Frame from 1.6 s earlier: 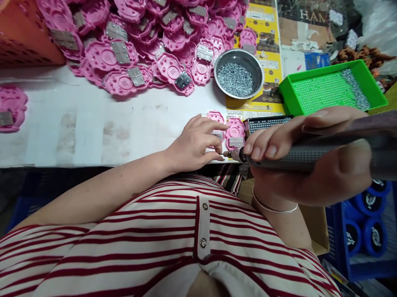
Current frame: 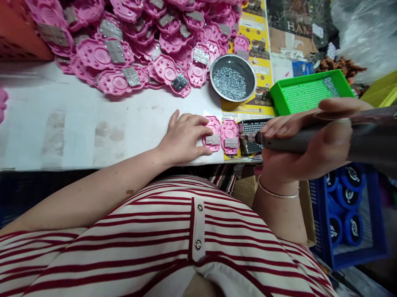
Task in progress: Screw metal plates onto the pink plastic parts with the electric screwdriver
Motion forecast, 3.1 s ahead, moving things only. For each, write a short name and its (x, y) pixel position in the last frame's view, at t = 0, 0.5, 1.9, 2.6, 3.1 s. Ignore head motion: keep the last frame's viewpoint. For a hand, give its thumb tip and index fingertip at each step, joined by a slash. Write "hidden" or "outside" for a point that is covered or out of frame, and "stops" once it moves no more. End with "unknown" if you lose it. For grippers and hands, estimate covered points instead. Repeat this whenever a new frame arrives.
grey electric screwdriver: (329, 139) (344, 137) (282, 137) hidden hidden
right hand: (330, 120)/(323, 106) (324, 117)/(323, 108) (286, 125)/(270, 110) unknown

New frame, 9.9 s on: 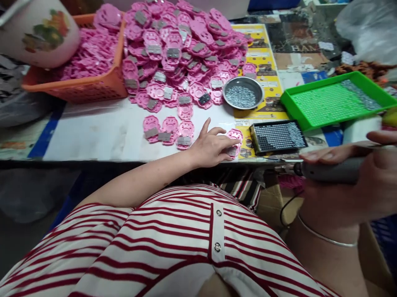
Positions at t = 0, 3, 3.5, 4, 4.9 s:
grey electric screwdriver: (344, 169) hidden hidden (308, 126) (309, 118)
pink plastic part with metal plate: (233, 143) (241, 146) stops
left hand: (230, 156)/(239, 142) (246, 153)/(240, 148) stops

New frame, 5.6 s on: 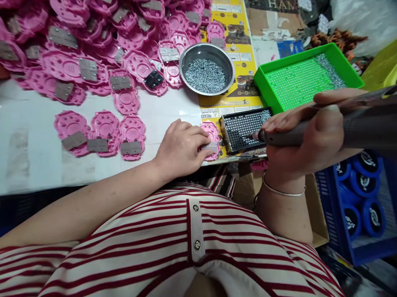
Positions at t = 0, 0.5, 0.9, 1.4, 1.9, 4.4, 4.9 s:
grey electric screwdriver: (332, 130) (328, 137) (310, 141) (284, 145) (279, 129) (264, 149) (290, 151)
right hand: (323, 107)/(322, 94) (351, 101)/(333, 102) unknown

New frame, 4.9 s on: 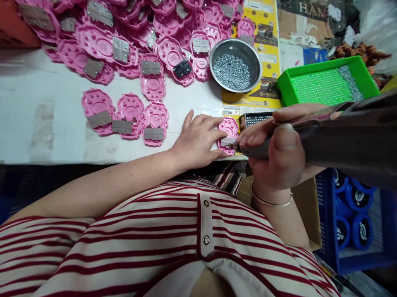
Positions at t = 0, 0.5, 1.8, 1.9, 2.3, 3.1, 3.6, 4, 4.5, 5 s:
grey electric screwdriver: (343, 155) (366, 160) (327, 166) (324, 162) (308, 136) (312, 145) (314, 151) (321, 157) (331, 163) (332, 161)
pink plastic part with metal plate: (155, 124) (155, 124) (155, 124) (155, 124) (155, 124) (155, 124) (155, 124) (176, 128) (204, 127) (204, 126)
left hand: (226, 150)/(227, 138) (228, 153)/(227, 138) (230, 155)/(228, 153) (230, 156)/(229, 147) (229, 152)/(229, 137) (228, 151)/(230, 136) (171, 141)/(178, 118) (181, 140)/(187, 120) (207, 140)/(209, 129) (208, 136)/(207, 128)

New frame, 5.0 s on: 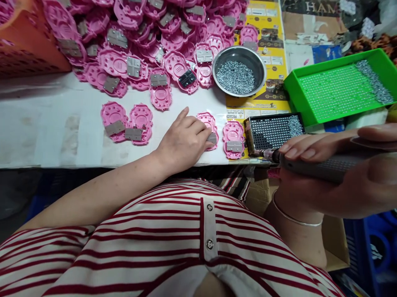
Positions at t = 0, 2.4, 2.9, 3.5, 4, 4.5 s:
grey electric screwdriver: (338, 165) (333, 182) (318, 156) (303, 131) (297, 122) (296, 121)
pink plastic part with metal plate: (207, 131) (210, 134) (212, 134) stops
left hand: (212, 141)/(211, 133) (217, 143)/(217, 132) (216, 141)/(216, 135) (221, 145)/(219, 139) stops

